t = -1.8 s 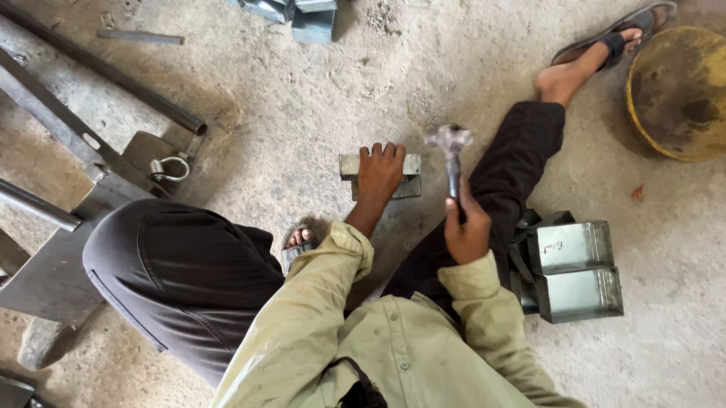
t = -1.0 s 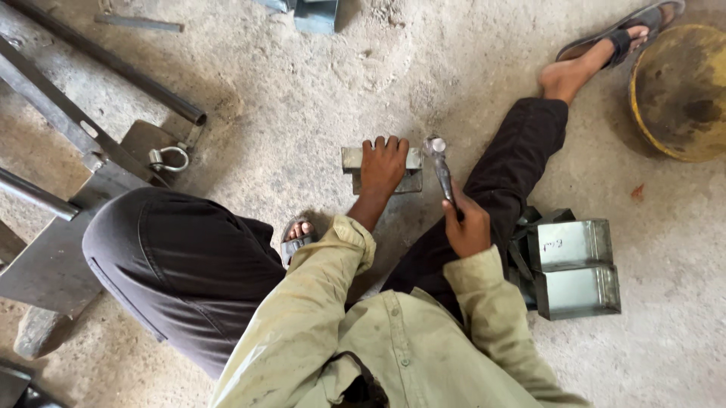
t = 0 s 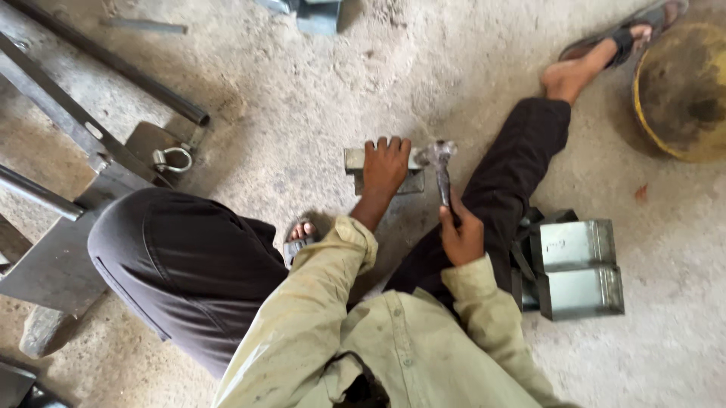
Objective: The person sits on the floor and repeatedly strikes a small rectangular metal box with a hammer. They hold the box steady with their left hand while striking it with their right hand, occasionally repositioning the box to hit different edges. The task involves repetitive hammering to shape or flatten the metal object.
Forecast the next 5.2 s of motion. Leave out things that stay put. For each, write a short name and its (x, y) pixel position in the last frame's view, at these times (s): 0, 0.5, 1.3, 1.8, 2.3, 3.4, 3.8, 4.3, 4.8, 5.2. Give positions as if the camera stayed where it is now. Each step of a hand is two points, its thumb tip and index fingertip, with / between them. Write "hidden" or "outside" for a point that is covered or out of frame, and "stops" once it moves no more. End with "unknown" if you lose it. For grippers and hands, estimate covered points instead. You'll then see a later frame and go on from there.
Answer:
ball-peen hammer: (442, 173) (446, 174) (446, 161) (447, 175) (438, 187) (472, 205) (463, 203) (414, 191) (413, 178) (419, 186)
small open sheet-metal box: (383, 161) (384, 163) (387, 162) (384, 169) (380, 162) (421, 150) (429, 149) (430, 149) (431, 147) (436, 153)
left hand: (402, 149)/(403, 144) (401, 148)/(403, 144) (403, 151)/(404, 148) (398, 155)/(400, 146) (405, 184)/(398, 174) (386, 150)/(395, 145) (392, 150)/(403, 148) stops
right hand: (441, 207)/(449, 186) (444, 207)/(451, 185) (445, 194)/(456, 172) (443, 202)/(452, 185) (435, 212)/(442, 193) (460, 257)/(481, 230) (451, 249)/(471, 221) (422, 228)/(426, 203) (425, 215)/(430, 188) (424, 219)/(429, 193)

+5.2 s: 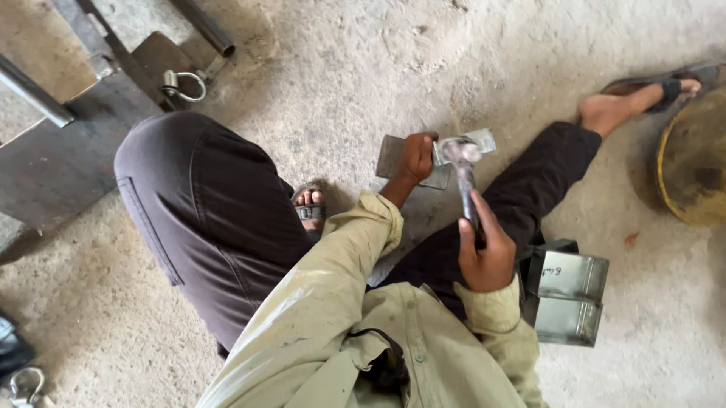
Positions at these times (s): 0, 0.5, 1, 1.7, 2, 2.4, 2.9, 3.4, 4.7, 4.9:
ball-peen hammer: (465, 178) (479, 188) (450, 181) (452, 181) (454, 182) (456, 182) (471, 168) (458, 167) (458, 185) (457, 185)
small open sheet-metal box: (465, 146) (399, 134) (385, 139) (400, 142) (383, 146) (398, 156) (405, 167) (406, 177) (399, 147) (389, 167)
left hand: (428, 131)/(437, 132) (436, 117)/(428, 129) (423, 139)/(411, 140) (393, 180)/(418, 174) (404, 143)/(413, 138) (418, 156)/(445, 136) (415, 157)/(429, 119) (413, 163)/(430, 125) (418, 162)/(433, 150) (406, 146)/(420, 129)
right hand: (460, 213)/(474, 188) (464, 225)/(479, 206) (441, 206)/(452, 191) (444, 204)/(456, 191) (445, 205)/(457, 190) (446, 206)/(459, 189) (462, 198)/(472, 183) (466, 185)/(468, 167) (448, 210)/(462, 196) (447, 210)/(461, 196)

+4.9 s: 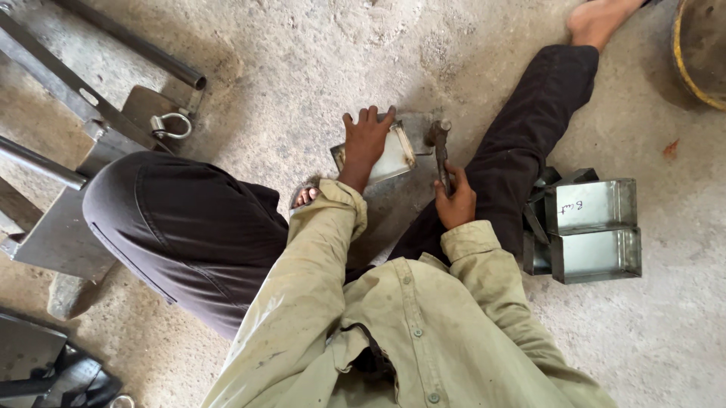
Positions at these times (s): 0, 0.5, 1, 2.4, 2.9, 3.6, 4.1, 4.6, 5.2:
ball-peen hammer: (440, 153) (428, 136) (455, 142) (452, 129) (403, 121) (434, 111) (448, 153) (455, 147) (443, 150)
small open sheet-metal box: (373, 154) (377, 154) (385, 128) (426, 109) (432, 118) (428, 115) (392, 124) (389, 126) (381, 137)
left hand: (383, 129)/(393, 107) (379, 131)/(393, 109) (412, 139)/(413, 115) (406, 120)/(391, 92) (411, 127)/(402, 106) (405, 120)/(392, 92) (377, 120)/(345, 102) (370, 126)/(345, 111) (360, 132)/(356, 104)
right hand: (437, 181)/(447, 163) (427, 170)/(436, 150) (444, 175)/(454, 160) (446, 186)/(457, 160) (410, 162)/(417, 139) (440, 151)/(446, 132) (449, 180)/(457, 165) (446, 177)/(457, 162) (436, 179)/(448, 162)

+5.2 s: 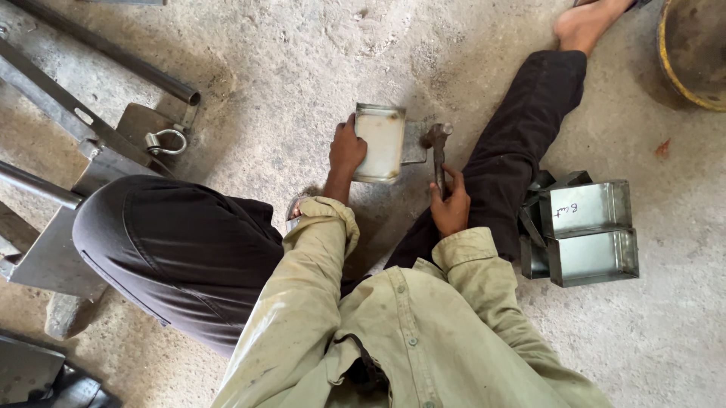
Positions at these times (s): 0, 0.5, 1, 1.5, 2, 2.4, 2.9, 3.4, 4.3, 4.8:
ball-peen hammer: (439, 155) (451, 140) (447, 152) (446, 156) (474, 159) (399, 157) (415, 149) (475, 138) (433, 153) (435, 155)
small open sheet-metal box: (378, 143) (381, 131) (376, 140) (376, 117) (416, 120) (422, 113) (424, 114) (379, 142) (304, 143) (345, 156)
left hand: (358, 139)/(352, 111) (367, 117)/(375, 86) (376, 119)/(373, 98) (400, 122)/(406, 109) (377, 128)/(388, 117) (385, 126)/(392, 115) (387, 126)/(393, 115) (402, 109)/(399, 131) (326, 126)/(313, 116) (363, 138)/(362, 140)
right hand: (433, 184)/(444, 166) (442, 179)/(454, 164) (441, 181)/(453, 167) (442, 180)/(451, 168) (455, 210)/(479, 186) (416, 198)/(419, 175) (424, 193)/(428, 170) (462, 183)/(475, 164) (431, 181)/(442, 165) (432, 182)/(442, 165)

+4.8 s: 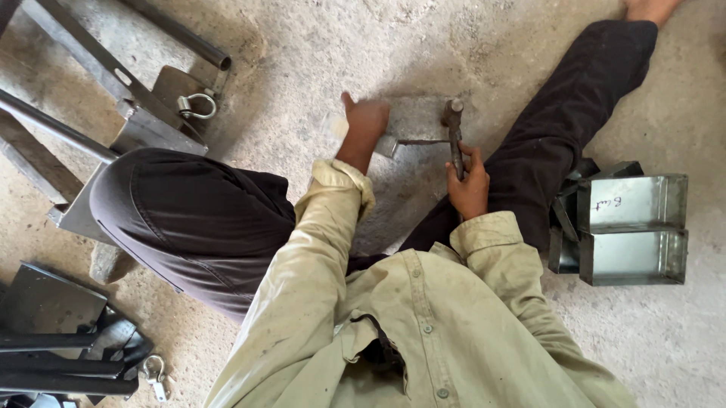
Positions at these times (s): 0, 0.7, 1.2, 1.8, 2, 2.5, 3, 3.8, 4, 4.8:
ball-peen hammer: (455, 134) (443, 143) (437, 128) (409, 141) (409, 140) (410, 145) (408, 144) (415, 152) (412, 147) (431, 143)
small open sheet-metal box: (363, 130) (385, 106) (391, 106) (390, 105) (389, 103) (390, 110) (390, 108) (389, 118) (386, 112) (386, 108)
left hand: (383, 113)/(381, 115) (386, 101)/(374, 86) (389, 101)/(378, 92) (389, 101)/(380, 94) (389, 102)/(379, 95) (388, 102)/(379, 95) (389, 105)/(380, 98) (386, 106)/(378, 99) (385, 108)/(376, 100) (379, 110)/(398, 99)
right hand: (450, 163)/(462, 145) (439, 172)/(448, 152) (430, 147)/(444, 140) (416, 153)/(429, 146) (413, 156)/(426, 146) (414, 159)/(430, 152) (407, 159)/(423, 155) (418, 163)/(433, 154) (419, 162)/(435, 155) (434, 160)/(451, 165)

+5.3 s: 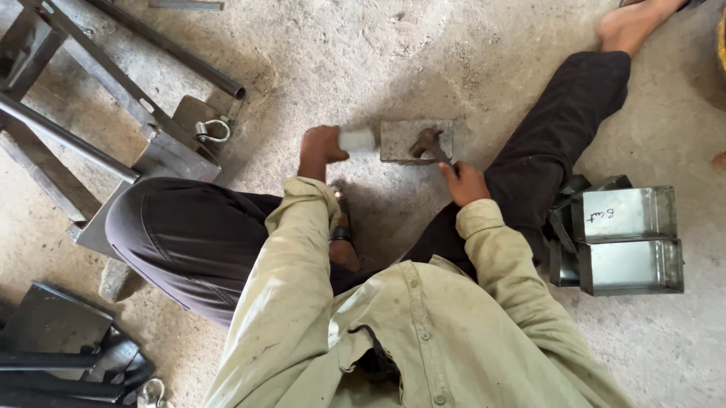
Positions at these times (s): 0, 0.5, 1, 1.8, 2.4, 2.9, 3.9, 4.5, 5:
ball-peen hammer: (434, 148) (455, 144) (463, 150) (462, 154) (465, 154) (476, 173) (474, 169) (466, 147) (506, 140)
small open sheet-metal box: (349, 141) (401, 125) (398, 120) (402, 126) hidden hidden hidden hidden hidden
second small open sheet-metal box: hidden hidden hidden hidden hidden hidden (401, 156) (406, 154) (442, 122)
left hand: (342, 158)/(334, 138) (412, 154)/(411, 133) (408, 148)/(414, 131) (389, 125)/(378, 105) (358, 58)/(322, 33) (398, 95)/(399, 90) (396, 136)/(408, 120) (399, 136)/(418, 121) (420, 131)/(420, 107)
right hand: (441, 162)/(454, 169) (464, 159)/(468, 159) (460, 180)/(470, 166) (460, 175)/(467, 165) (473, 183)/(479, 170) (586, 222)/(592, 212) (462, 192)/(475, 169) (454, 177)/(473, 152) (478, 176)/(509, 148)

